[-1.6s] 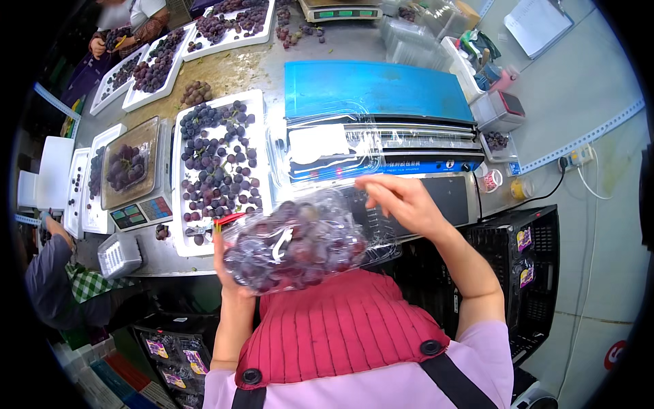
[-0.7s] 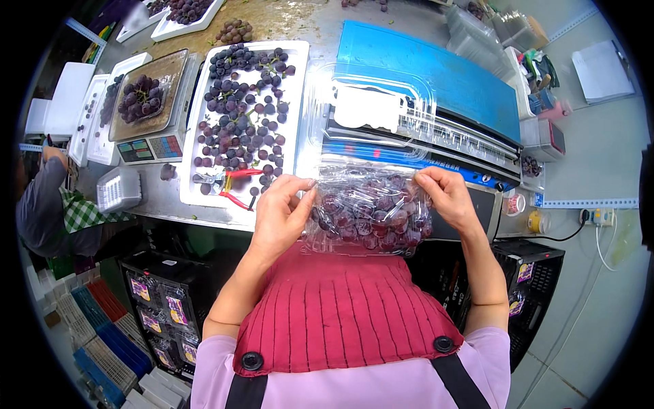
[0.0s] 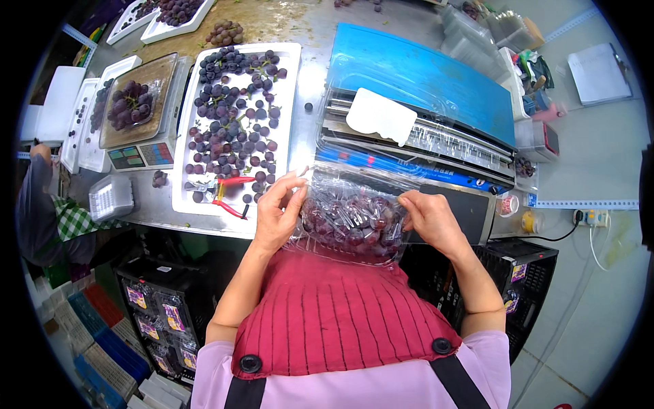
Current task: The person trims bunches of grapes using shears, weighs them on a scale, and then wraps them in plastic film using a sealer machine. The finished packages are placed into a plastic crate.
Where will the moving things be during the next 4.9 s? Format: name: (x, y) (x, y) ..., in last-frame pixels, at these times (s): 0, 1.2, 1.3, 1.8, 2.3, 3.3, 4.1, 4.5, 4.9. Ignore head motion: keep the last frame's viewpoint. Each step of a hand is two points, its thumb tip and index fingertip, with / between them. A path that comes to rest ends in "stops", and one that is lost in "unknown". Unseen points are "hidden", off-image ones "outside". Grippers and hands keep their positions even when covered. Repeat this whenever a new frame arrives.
film-wrapped tray of grapes: (349, 220) (351, 209) (343, 212) (337, 179) (338, 163) (514, 247) (478, 329) hidden hidden
clear labelled clamshell box: (360, 182) (354, 202) (345, 206) (341, 179) (342, 163) (518, 247) (479, 330) hidden hidden
left hand: (301, 193)/(299, 174) (300, 242)/(294, 230) (295, 247)/(290, 236) (296, 223)/(293, 216) (291, 217)/(291, 212) (466, 322)/(479, 309) (423, 292)/(425, 281) (402, 289)/(403, 277) (304, 253)/(306, 241)
right hand: (401, 202)/(403, 207) (411, 243)/(408, 231) (402, 247)/(393, 248) (407, 226)/(391, 230) (401, 210)/(391, 216) (534, 309)/(538, 270) (485, 343)/(477, 340) (501, 314)/(495, 321) (550, 275)/(550, 275)

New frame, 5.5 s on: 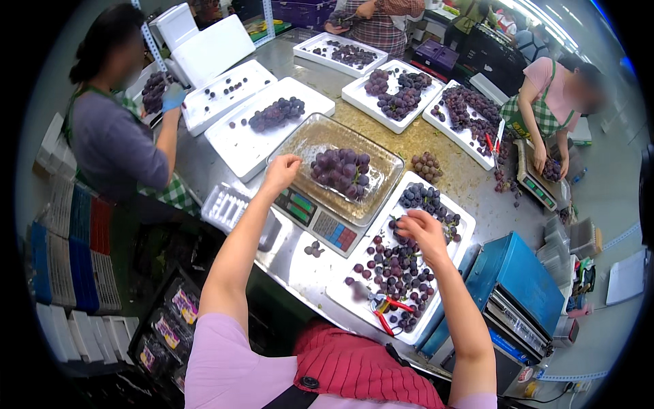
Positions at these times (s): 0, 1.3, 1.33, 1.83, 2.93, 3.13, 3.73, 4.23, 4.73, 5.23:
clear tray with grape bunch: (340, 171) (437, 213) (448, 219) (529, 282) (539, 292) stops
red-handled shears: (384, 307) (384, 307) (384, 307) hidden (377, 300) (401, 312) (550, 349) (547, 335) (544, 333) (548, 329)
left hand: (298, 162)/(298, 161) (399, 194)/(401, 192) (412, 201)/(413, 197) (513, 267)/(513, 264) (370, 305)/(358, 312) (388, 321)/(382, 323) (530, 334)/(536, 329) (551, 297)/(557, 283) stops
right hand: (407, 220)/(405, 214) (471, 233)/(467, 239) (480, 240)/(476, 244) (542, 297)/(539, 302) (467, 363)/(468, 359) (470, 362)/(472, 347) (532, 363)/(545, 344) (533, 352)/(545, 335) (531, 351)/(543, 334) (536, 346)/(550, 330)

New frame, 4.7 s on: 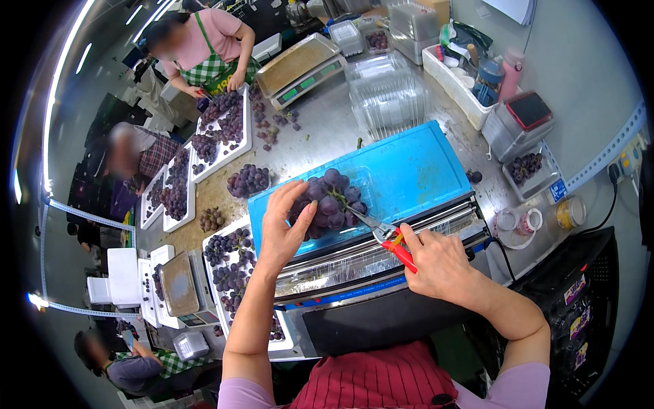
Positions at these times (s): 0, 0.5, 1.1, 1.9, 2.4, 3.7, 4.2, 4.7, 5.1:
red-handled shears: (388, 236) (392, 223) (377, 346) (371, 344) stops
sheet of clear plastic film: hidden hidden hidden hidden hidden (369, 253) (330, 310) (312, 151) (351, 192)
left hand: (315, 207)/(306, 186) (311, 208)/(304, 185) (349, 338)/(351, 328) (334, 319)/(333, 313) (319, 306)/(318, 300) (308, 273)/(303, 278) (234, 338)/(240, 349) (210, 144)/(217, 148) (300, 200)/(308, 200)
right hand: (413, 264)/(407, 225) (418, 248)/(412, 209) (403, 346)/(384, 328) (389, 211)/(365, 202) (390, 202)/(367, 198) (449, 223)/(457, 187) (509, 270)/(493, 266) (374, 59)/(367, 54) (384, 152)/(384, 149)

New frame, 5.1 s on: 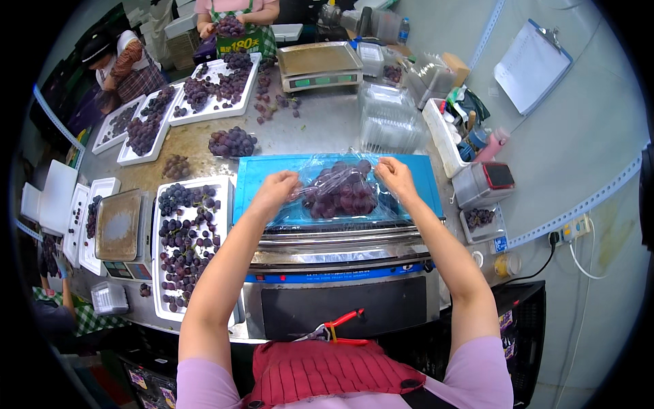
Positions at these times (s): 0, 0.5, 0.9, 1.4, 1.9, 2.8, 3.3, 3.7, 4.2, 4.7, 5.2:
clear tray with grape bunch: (340, 191) (339, 191) (338, 203) (342, 329) (331, 341) (334, 347) (321, 322) (261, 296) (258, 298) (238, 301) (193, 280)
clear labelled clamshell box: hidden hidden hidden hidden hidden hidden hidden (386, 114) (381, 117) (385, 116) (320, 149)
sheet of clear plastic film: (340, 186) (338, 191) (337, 205) (343, 306) (334, 326) (333, 341) (322, 317) (263, 291) (259, 295) (240, 296) (197, 272)
left hand: (295, 177)/(300, 179) (298, 199)/(294, 205) (292, 207)/(290, 215) (290, 336)/(286, 331) (274, 328)/(285, 321) (288, 325)/(306, 299) (261, 301)/(300, 302) (195, 295)/(221, 279) (193, 311)/(216, 288) (181, 321)/(201, 294) (151, 296)/(172, 272)
right hand: (379, 164)/(377, 161) (383, 190)/(386, 196) (387, 197)/(383, 205) (401, 323)/(401, 329) (384, 337)/(379, 338) (313, 317)/(319, 331) (374, 302)/(356, 315) (391, 128)/(394, 126) (391, 131)/(395, 132) (410, 129)/(407, 128) (344, 193)/(331, 186)

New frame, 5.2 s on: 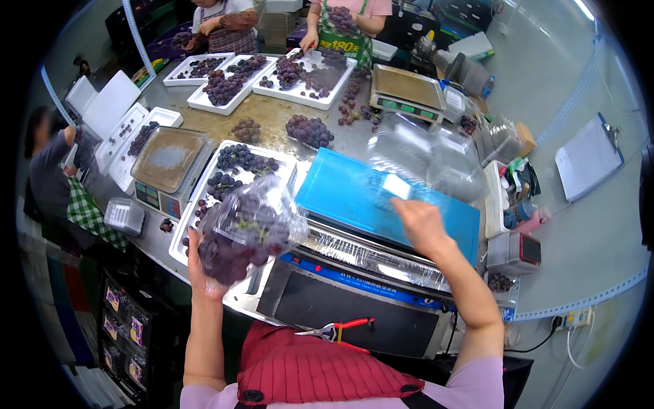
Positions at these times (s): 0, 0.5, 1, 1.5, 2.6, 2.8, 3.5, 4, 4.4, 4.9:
clear tray with grape bunch: (245, 233) (369, 148) (375, 174) (368, 190) (370, 194) (370, 194) (370, 194) (369, 200) (368, 199) (378, 196)
clear labelled clamshell box: (399, 169) (380, 190) (377, 195) (373, 194) (373, 188) (379, 173) (378, 189) (373, 192) (373, 192) (389, 195)
sheet of clear plastic film: (250, 228) (376, 145) (378, 171) (369, 188) (367, 190) (367, 190) hidden hidden hidden hidden
left hand: (192, 229)/(226, 217) (321, 117)/(357, 129) (344, 132)/(368, 152) (345, 143)/(355, 157) (338, 167)/(338, 133) (338, 169)/(338, 138) (328, 176)/(322, 179) (321, 196)/(316, 193) (318, 203)/(314, 195) (318, 204)/(325, 179)
right hand: (406, 214)/(398, 204) (376, 233)/(376, 227) (428, 165)/(423, 160) (407, 182)/(406, 179) (419, 181)/(431, 169) (436, 157)/(426, 161) (422, 211)/(425, 193) (413, 226)/(407, 235) (411, 229)/(408, 233) (431, 221)/(428, 230)

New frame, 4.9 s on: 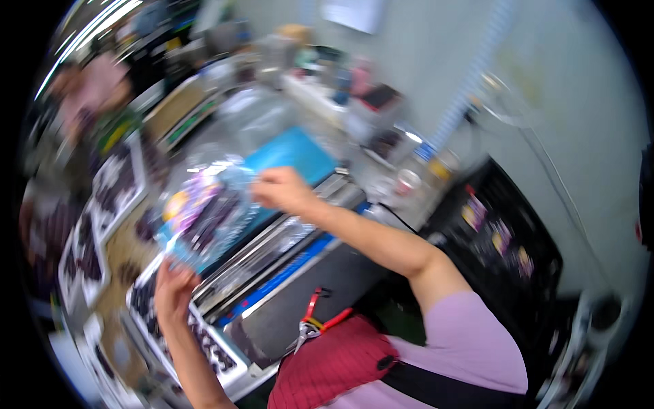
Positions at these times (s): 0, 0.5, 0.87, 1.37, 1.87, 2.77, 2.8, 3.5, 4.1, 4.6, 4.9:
clear tray with grape bunch: (209, 217) (417, 171) (487, 252) (462, 264) (457, 259) hidden hidden hidden hidden hidden hidden
clear labelled clamshell box: (206, 212) (455, 179) (493, 248) (467, 261) (457, 257) hidden hidden hidden hidden hidden hidden
left hand: (186, 272)/(175, 249) (375, 246)/(362, 204) (470, 244)/(465, 239) (447, 250)/(446, 251) (470, 290)/(477, 278) (274, 386)/(271, 372) (268, 388)/(265, 375) (159, 408)/(160, 408) outside stops
right hand: (254, 188)/(261, 196) (497, 194)/(460, 155) (513, 254)/(489, 259) (484, 267)/(468, 270) (466, 271)/(462, 278) (284, 351)/(270, 351) (278, 354)/(264, 353) (215, 392)/(206, 390) (205, 393)/(196, 391) stops

